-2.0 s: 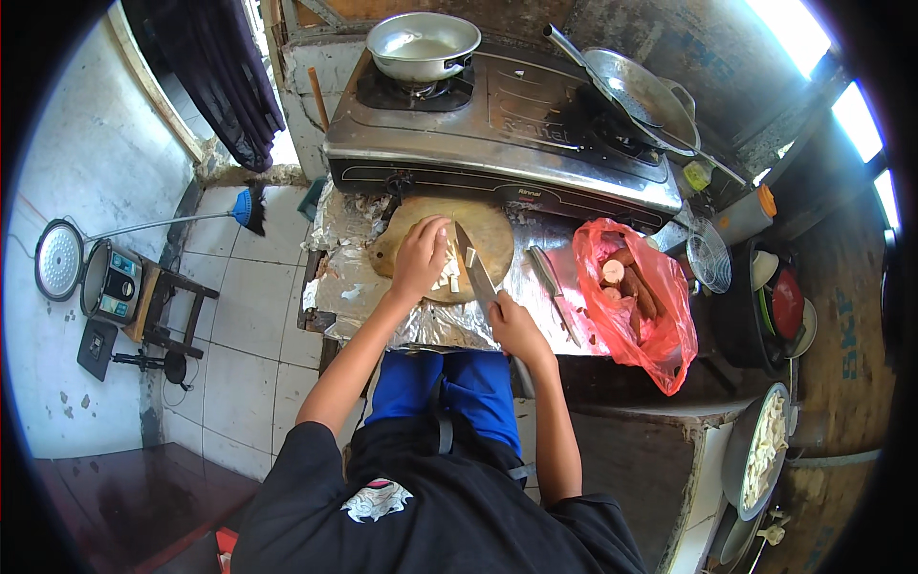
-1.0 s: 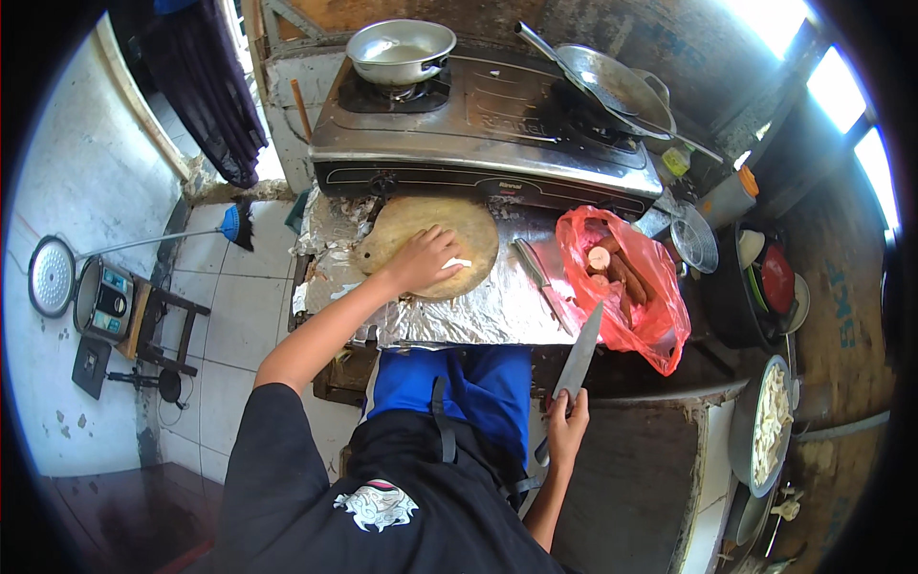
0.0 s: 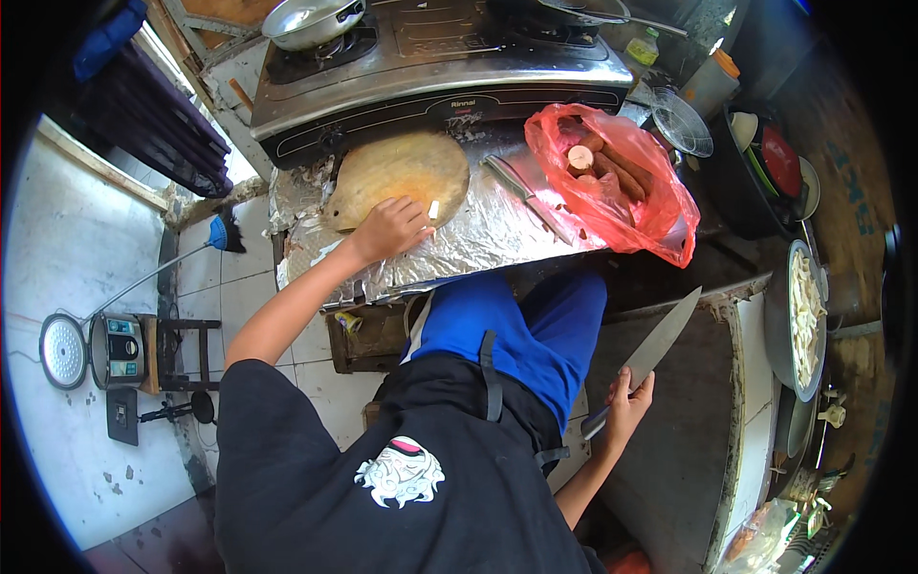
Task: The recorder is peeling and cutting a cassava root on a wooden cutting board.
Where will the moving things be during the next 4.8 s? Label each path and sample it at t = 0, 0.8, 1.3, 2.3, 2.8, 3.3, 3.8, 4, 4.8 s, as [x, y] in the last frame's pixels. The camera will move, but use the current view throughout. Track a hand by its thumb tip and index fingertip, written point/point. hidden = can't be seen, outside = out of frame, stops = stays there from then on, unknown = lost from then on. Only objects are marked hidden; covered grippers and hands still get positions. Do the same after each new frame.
large steel chef's knife: [647, 356] [671, 429] [660, 435] [656, 363] [656, 391] [656, 398] [644, 384] [660, 398] [673, 549]
handful of white cassava sticks: [410, 220] [716, 231] hidden hidden hidden hidden hidden hidden hidden
few white cassava sticks: hidden [408, 210] [408, 210] [419, 190] [425, 181] [391, 168] [404, 213] [403, 221] hidden
left hand: [430, 231]/[421, 219] [744, 209]/[749, 213] [764, 287]/[770, 275] [469, 202]/[449, 181] [435, 169]/[435, 177] [391, 166]/[397, 171] [394, 211]/[387, 202] [398, 211]/[385, 207] [786, 353]/[800, 317]
right hand: [629, 365]/[628, 373] [643, 439]/[641, 442] [633, 439]/[632, 444] [637, 368]/[636, 373] [640, 395]/[638, 400] [638, 401]/[638, 407] [621, 397]/[622, 401] [638, 407]/[637, 408] [671, 537]/[667, 537]

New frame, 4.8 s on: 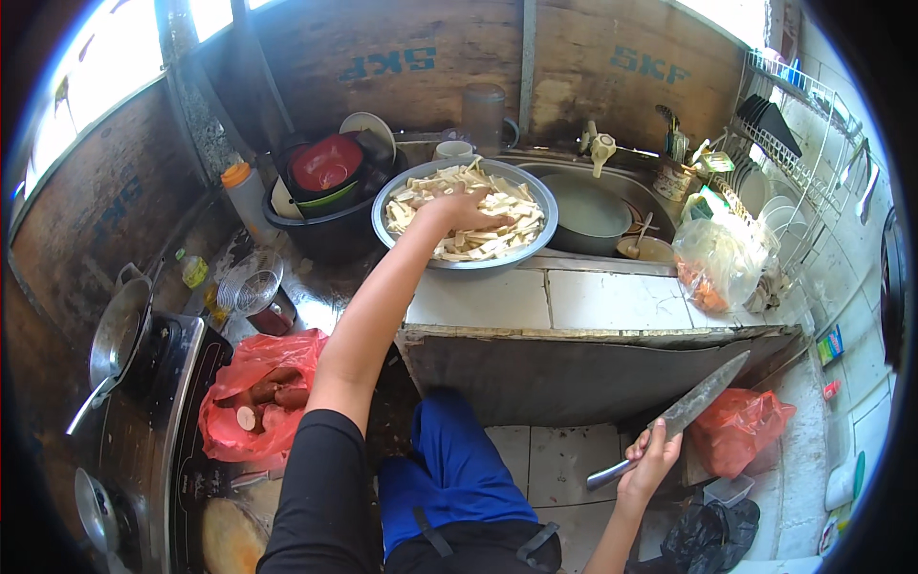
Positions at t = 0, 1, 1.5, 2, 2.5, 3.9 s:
large steel chef's knife: [680, 415] [679, 406] [644, 403] [658, 406] [674, 431] [637, 421]
left hand: [507, 227]/[482, 189] [508, 215]/[482, 182] [502, 215]/[506, 199] [496, 188]/[502, 184] [508, 186]/[505, 181] [287, 380]/[284, 376]
right hand: [664, 418]/[662, 422] [664, 412]/[663, 416] [631, 413]/[631, 415] [639, 419]/[640, 418] [654, 443]/[656, 443] [622, 435]/[622, 429]

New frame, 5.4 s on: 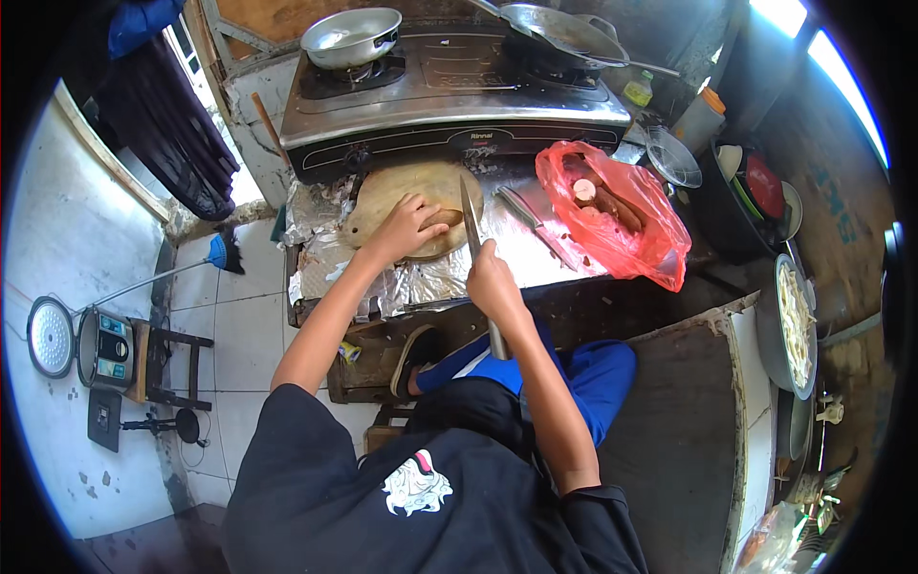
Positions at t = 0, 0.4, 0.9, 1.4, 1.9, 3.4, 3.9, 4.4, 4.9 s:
large steel chef's knife: [476, 247] [475, 251] [485, 243] [471, 238] [448, 246] [489, 216] [437, 239] [429, 238] [422, 221]
brown cassava root piece: [442, 218] [442, 220] [410, 209] [406, 211] [417, 222] [421, 216] [410, 218] stops
left hand: [444, 230]/[437, 206] [444, 232]/[444, 208] [420, 226]/[413, 199] [409, 223]/[402, 200] [420, 231]/[419, 208] [412, 217]/[423, 197] [404, 224]/[412, 205] [406, 229]/[413, 209] [407, 221]/[415, 204]
right hand: [479, 270]/[486, 257] [477, 273]/[483, 265] [480, 262]/[491, 257] [470, 259]/[483, 255] [453, 272]/[462, 261] [471, 242]/[482, 237] [440, 272]/[448, 260] [433, 281]/[438, 266] [414, 258]/[428, 242]

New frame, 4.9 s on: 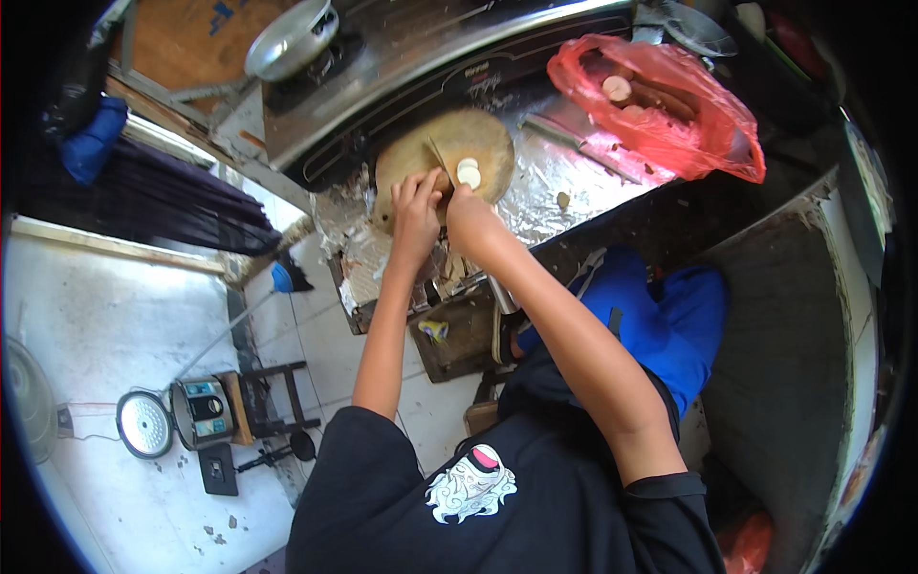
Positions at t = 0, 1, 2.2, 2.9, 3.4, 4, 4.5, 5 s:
large steel chef's knife: [452, 184] [656, 275] [695, 306] [702, 304] [711, 318] [603, 253] [549, 154] [548, 155]
brown cassava root piece: [438, 182] [603, 276] [655, 302] [649, 296] [666, 308] [576, 279] [497, 302] [487, 281]
left hand: [436, 190]/[438, 169] [594, 278]/[592, 260] [582, 192]/[563, 193] [556, 209]/[543, 203] [563, 203]/[574, 207] [583, 279]/[594, 276] [488, 290]/[512, 285] [475, 275]/[505, 265]
right hand: [458, 226]/[466, 203] [607, 287]/[629, 268] [663, 303]/[674, 301] [660, 299]/[667, 295] [674, 309]/[682, 305] [604, 288]/[610, 273] [557, 187]/[554, 170] [574, 141]/[560, 135]

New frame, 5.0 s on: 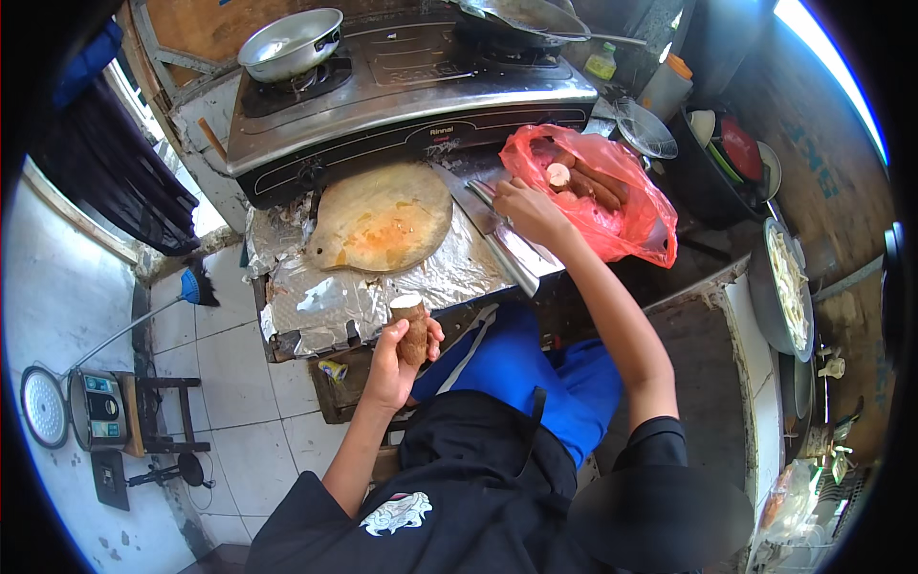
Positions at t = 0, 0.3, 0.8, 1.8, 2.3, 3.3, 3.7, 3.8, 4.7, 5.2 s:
small paring knife: [505, 215] [519, 203] [515, 204] [677, 388] [707, 417] [660, 352] [659, 358] [659, 360] [648, 364] [647, 368]
brown cassava root piece: [410, 329] [427, 343] [431, 342] [535, 305] [616, 229] [629, 249] [623, 254] stops
left hand: [400, 321]/[428, 316] [419, 334]/[443, 329] [423, 334]/[446, 327] [506, 292]/[544, 264] [613, 216]/[632, 184] [608, 200]/[660, 213] [586, 192]/[656, 213] [592, 188]/[657, 227] [595, 198]/[639, 236] [605, 205]/[640, 241]
right hand: [507, 212]/[496, 204] [528, 221]/[519, 218] [512, 201]/[510, 191] [717, 451]/[695, 430] [689, 450]/[711, 403] [643, 405]/[673, 338] [646, 410]/[673, 341] [646, 411]/[672, 342] [640, 427]/[661, 354] [642, 433]/[661, 359]

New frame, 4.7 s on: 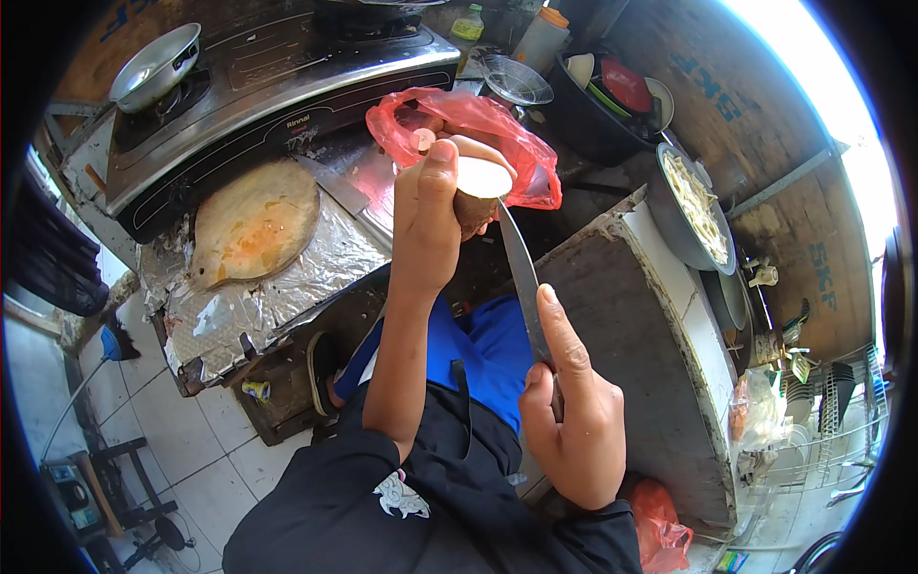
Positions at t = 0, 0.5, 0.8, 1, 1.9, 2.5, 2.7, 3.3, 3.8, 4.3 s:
small paring knife: [531, 309] [531, 313] [532, 309] [535, 294] [556, 291] [546, 310] [546, 306] [535, 329] [506, 345] [388, 191]
brown cassava root piece: [478, 195] [478, 200] [481, 200] [481, 208] [523, 219] [535, 223] [536, 221] [550, 242] [484, 196] [276, 189]
left hand: [432, 144]/[498, 175] [441, 147]/[499, 180] [443, 146]/[499, 180] [459, 143]/[507, 179] [512, 156]/[543, 186] [521, 151]/[564, 189] [523, 150]/[565, 189] [547, 176]/[578, 215] [464, 126]/[520, 158] [227, 163]/[271, 152]
right hand: [546, 378]/[544, 294] [550, 384]/[544, 300] [549, 381]/[543, 297] [549, 369]/[543, 284] [557, 361]/[566, 288] [549, 374]/[559, 309] [547, 374]/[556, 308] [529, 388]/[546, 334] [509, 376]/[517, 333] [398, 203]/[397, 185]

